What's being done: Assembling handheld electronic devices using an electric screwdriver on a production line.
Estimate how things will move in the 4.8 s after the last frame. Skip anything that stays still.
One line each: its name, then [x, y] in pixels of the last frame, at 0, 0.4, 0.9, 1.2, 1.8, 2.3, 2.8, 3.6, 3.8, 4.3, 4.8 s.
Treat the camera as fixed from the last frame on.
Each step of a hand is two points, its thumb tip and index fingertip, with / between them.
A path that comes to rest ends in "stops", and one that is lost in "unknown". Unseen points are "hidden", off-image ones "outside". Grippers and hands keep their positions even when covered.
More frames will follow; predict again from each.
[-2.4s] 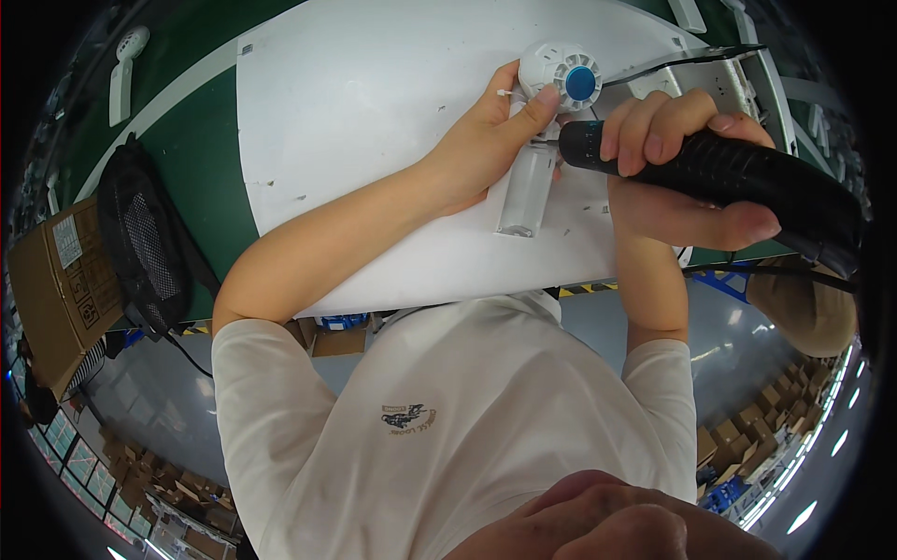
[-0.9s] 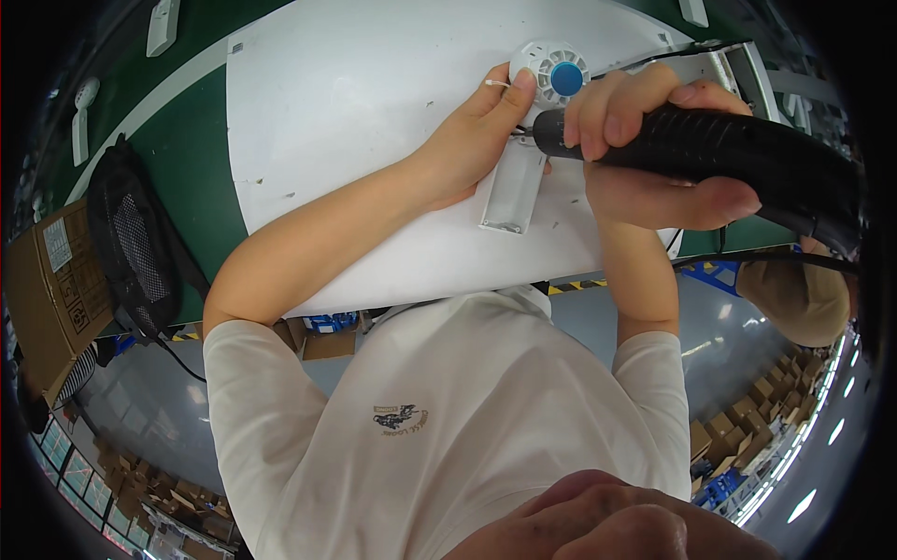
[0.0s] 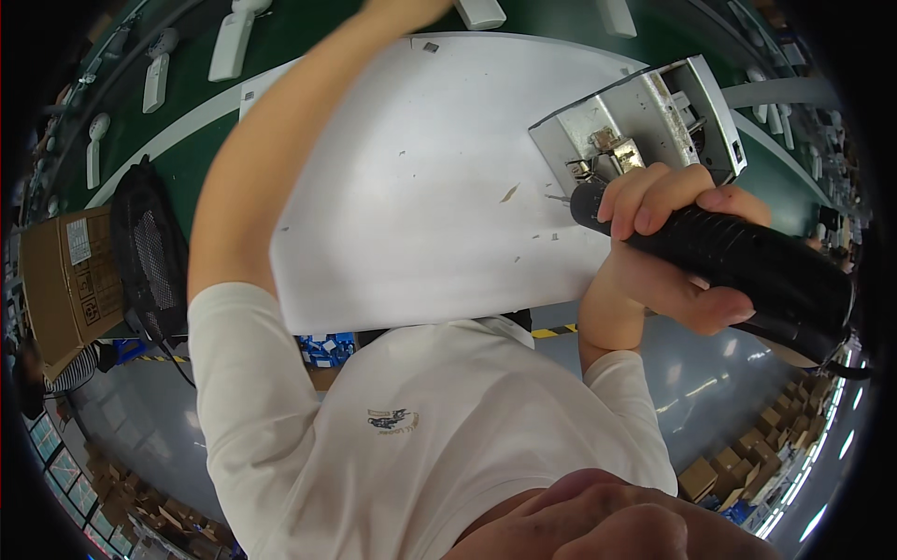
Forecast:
black electric screwdriver: [715, 259] [714, 277] [707, 283] [655, 218] [626, 179] [711, 223] [629, 187] [739, 245] [721, 220] [719, 253] [739, 286]
white handheld fan: [615, 17] outside [488, 143] [480, 174] [475, 179] [482, 178] [474, 182] [485, 190] [479, 189] [433, 48] [201, 37]
left hand: outside [596, 9]/outside [501, 110]/[490, 99] [506, 141]/[508, 135] [507, 145]/[513, 140] [504, 140]/[515, 140] [501, 140]/[517, 138] [508, 141]/[523, 146] [504, 139]/[520, 142] [441, 41]/outside [604, 25]/[613, 2]
right hand: [744, 343]/[717, 202] [710, 357]/[692, 211] [743, 393]/[756, 255] [725, 326]/[678, 169] [697, 255]/[618, 129] [738, 336]/[738, 162] [709, 281]/[628, 132] [774, 331]/[756, 202] [752, 304]/[716, 162] [734, 344]/[702, 206] [724, 363]/[703, 227]

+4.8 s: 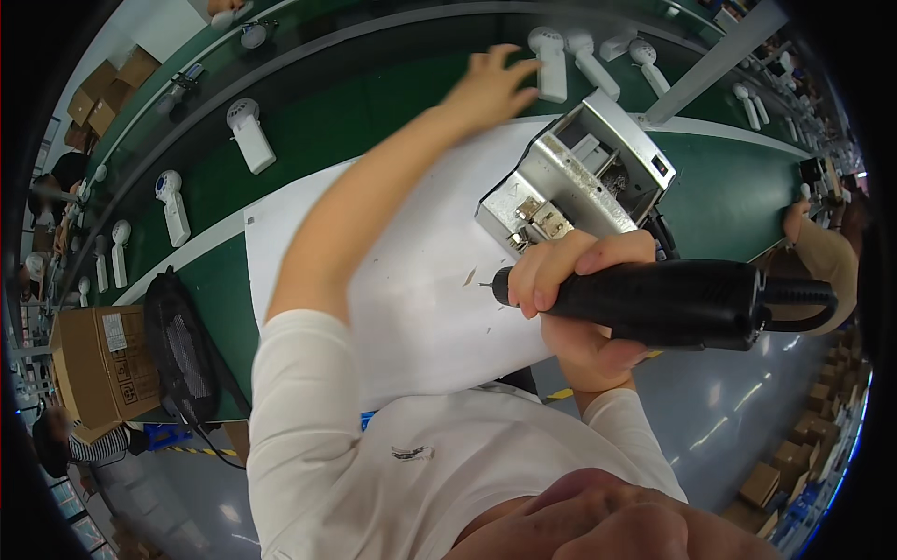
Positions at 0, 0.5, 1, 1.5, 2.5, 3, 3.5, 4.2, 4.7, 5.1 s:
black electric screwdriver: [638, 300] [646, 314] [532, 313] [511, 267] [517, 293] [482, 261] [624, 299] [622, 312] [624, 299] [622, 309]
white handheld fan: [549, 63] [455, 96] [409, 289] [411, 291] [409, 291] [407, 290] [292, 212] [140, 237] stops
white handheld fan: hidden hidden hidden hidden hidden hidden hidden [339, 124] [155, 239] [155, 239]
white handheld fan: hidden hidden hidden hidden hidden hidden hidden [410, 68] [399, 74] [364, 72]
left hand: [530, 93]/[533, 67] [463, 103]/[433, 72] [430, 246]/[439, 216] [443, 257]/[442, 216] [440, 243]/[461, 222] [436, 243]/[460, 227] [342, 143]/[317, 108] [355, 95]/[341, 85] [389, 71]/[377, 56] [370, 76]/[361, 63]
right hand: [638, 373]/[593, 261] [653, 384]/[615, 257] [629, 406]/[536, 255] [604, 319]/[486, 228] [614, 376]/[496, 250] [564, 322]/[447, 239] [624, 387]/[638, 240] [640, 384]/[591, 257] [627, 383]/[596, 258] [619, 375]/[585, 256]

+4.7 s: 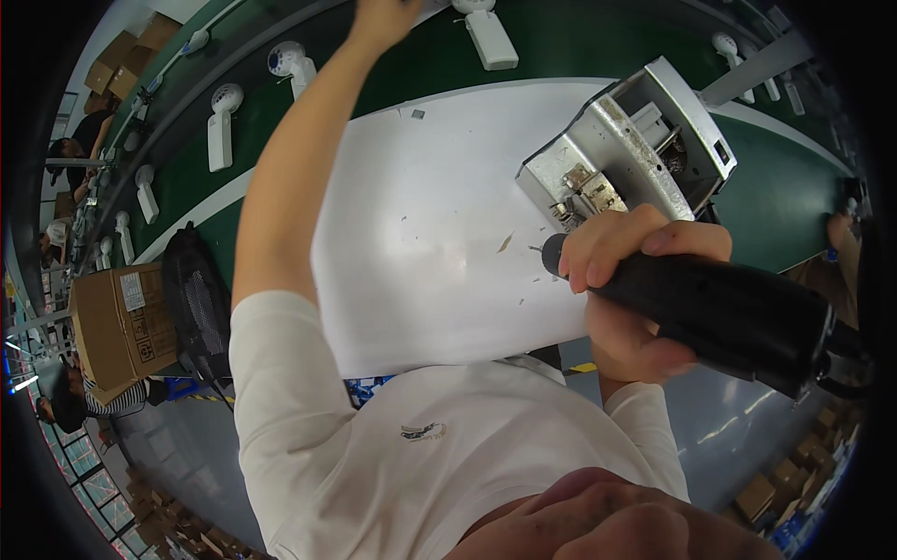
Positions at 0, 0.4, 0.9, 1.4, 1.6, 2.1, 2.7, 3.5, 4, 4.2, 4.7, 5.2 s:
black electric screwdriver: [690, 301] [690, 318] [661, 349] [661, 351] [640, 343] [667, 368] [593, 254] [690, 308] [603, 273] [585, 250] [614, 273] [633, 284]
white handheld fan: [428, 7] [386, 1] [132, 233] stops
white handheld fan: [486, 31] [486, 31] [486, 31] [486, 31] [377, 33] [465, 186] [506, 222] [489, 225] [485, 230] [482, 231] [476, 231] [471, 231]
left hand: [418, 7]/outside [396, 11]/outside [275, 61]/[239, 60] [229, 90]/[205, 88] [397, 17]/[335, 4] [463, 161]/[468, 144] [489, 197]/[502, 174] [459, 171]/[508, 178] [462, 171]/[505, 178] [461, 171]/[505, 176] [463, 172]/[505, 178] [461, 170]/[512, 181]
right hand: [675, 407]/[662, 240] [672, 407]/[650, 237] [658, 434]/[633, 268] [648, 440]/[620, 273] [634, 426]/[610, 269] [706, 494]/[738, 366] [679, 378]/[601, 198] [760, 431]/[693, 235] [709, 406]/[609, 221] [688, 366]/[570, 194] [704, 425]/[605, 224] [729, 422]/[650, 221]

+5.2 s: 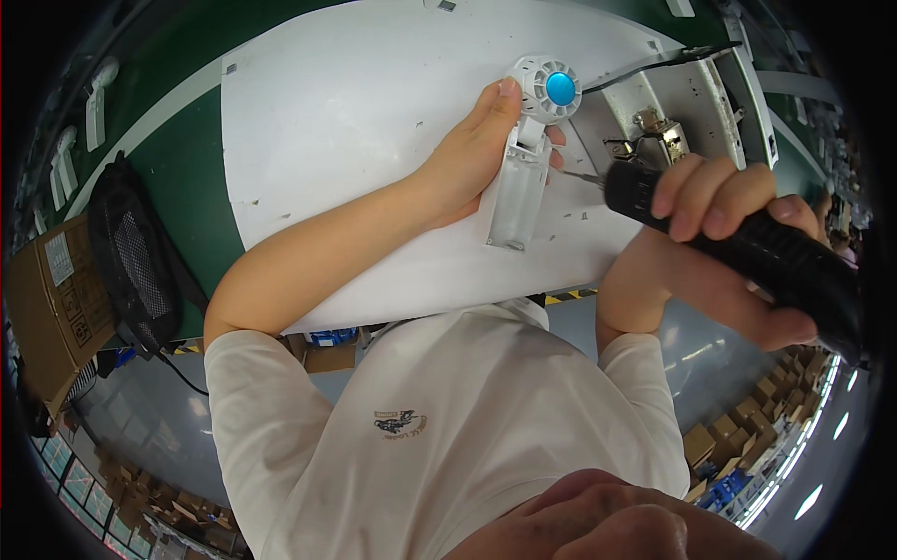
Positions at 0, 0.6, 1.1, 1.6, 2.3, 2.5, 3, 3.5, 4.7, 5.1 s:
black electric screwdriver: [743, 241] [697, 169] [695, 136] [795, 304] [756, 297] [734, 253] [694, 175] [773, 257] [719, 160] [796, 285]
white handheld fan: [528, 150] [515, 155] [524, 156] outside [63, 167] stops
white handheld fan: hidden hidden hidden outside [545, 160] [561, 164] [525, 159] [556, 161] [534, 168] outside
left hand: [507, 80]/[550, 105] [507, 81]/[548, 105] [510, 82]/[546, 107] outside [514, 89]/[526, 104] [532, 97]/[551, 115] [526, 100]/[549, 113] [525, 95]/[555, 111] [516, 93]/[528, 114] outside
right hand: [793, 364]/[794, 203] [768, 263]/[704, 115] [786, 237]/[716, 113] [800, 352]/[821, 268] [777, 402]/[812, 278] [767, 376]/[782, 231] [753, 273]/[697, 129] [783, 368]/[794, 206] [784, 260]/[707, 117] [779, 338]/[786, 190]

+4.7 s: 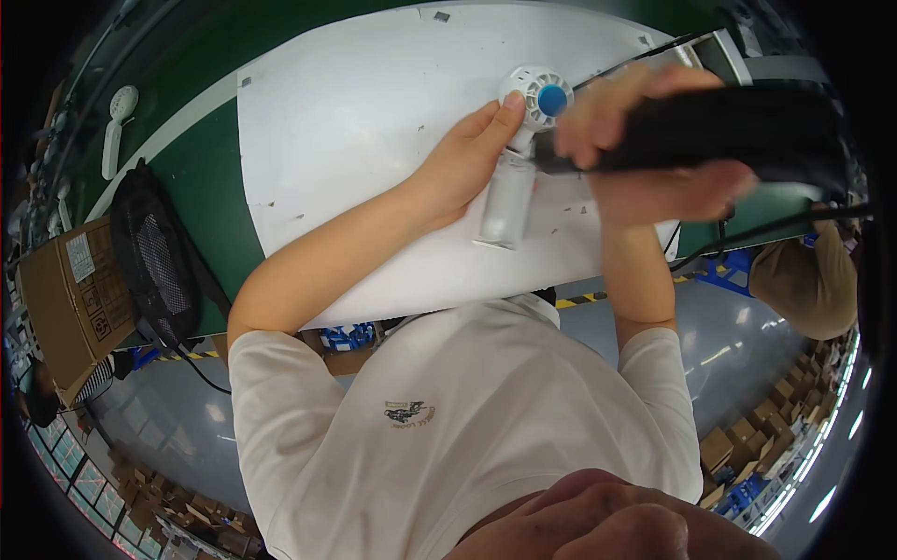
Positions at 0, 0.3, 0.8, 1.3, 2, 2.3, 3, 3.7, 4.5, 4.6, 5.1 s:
black electric screwdriver: [694, 133] [787, 251] [762, 288] [723, 212] [681, 139] [763, 228] [684, 143] [765, 204] [662, 133] [665, 136] [780, 243]
white handheld fan: [520, 154] [211, 11] [140, 86] stops
white handheld fan: hidden outside outside [529, 142] [535, 148] [539, 146] [531, 147] [537, 144] [527, 150] [529, 151] [342, 53]
left hand: [511, 93]/[527, 114] outside outside [521, 87]/[548, 108] [528, 97]/[554, 117] [529, 92]/[558, 113] [527, 92]/[556, 114] [523, 90]/[558, 115] [520, 94]/[559, 117] [522, 94]/[560, 116] outside
right hand: [774, 229]/[674, 92] [772, 303]/[769, 160] [752, 376]/[759, 227] [757, 325]/[727, 168] [752, 200]/[661, 99] [789, 326]/[773, 167] [751, 217]/[672, 101] [804, 324]/[786, 169] [737, 207]/[630, 88] [726, 225]/[619, 101] [778, 306]/[771, 171]

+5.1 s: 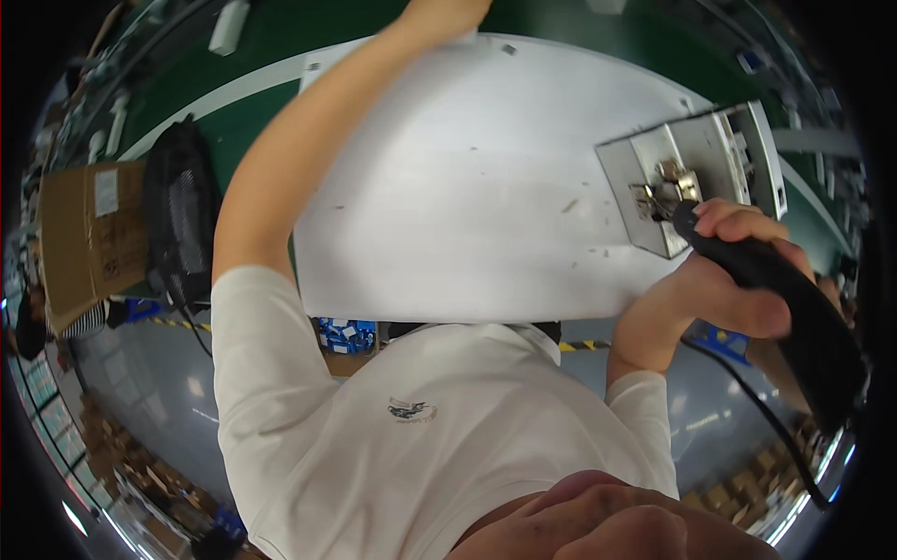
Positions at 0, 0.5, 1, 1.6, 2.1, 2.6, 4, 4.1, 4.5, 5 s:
black electric screwdriver: [778, 291] [773, 274] [764, 199] [765, 277] [728, 303] [759, 325] [750, 323] [755, 324] [756, 335] [747, 329]
white handheld fan: [315, 107] [118, 108] stops
white handheld fan: [228, 25] [209, 35] [406, 20] [578, 179] [569, 175] outside hidden hidden hidden hidden
white handheld fan with blue battery: [751, 60] [751, 60] [751, 60] [751, 60] [751, 60] [751, 60] outside outside [736, 1] outside
left hand: outside [225, 29]/[197, 39] [405, 8]/outside [554, 139]/[589, 160] [559, 149]/[574, 136] outside outside outside [581, 14]/outside outside
right hand: [771, 348]/[776, 225] [776, 359]/[760, 215] [751, 209]/[711, 145] [787, 336]/[774, 199] [748, 414]/[775, 288] [750, 416]/[776, 292] [713, 386]/[735, 270] [719, 385]/[742, 269] [715, 392]/[742, 275] [728, 383]/[737, 270]

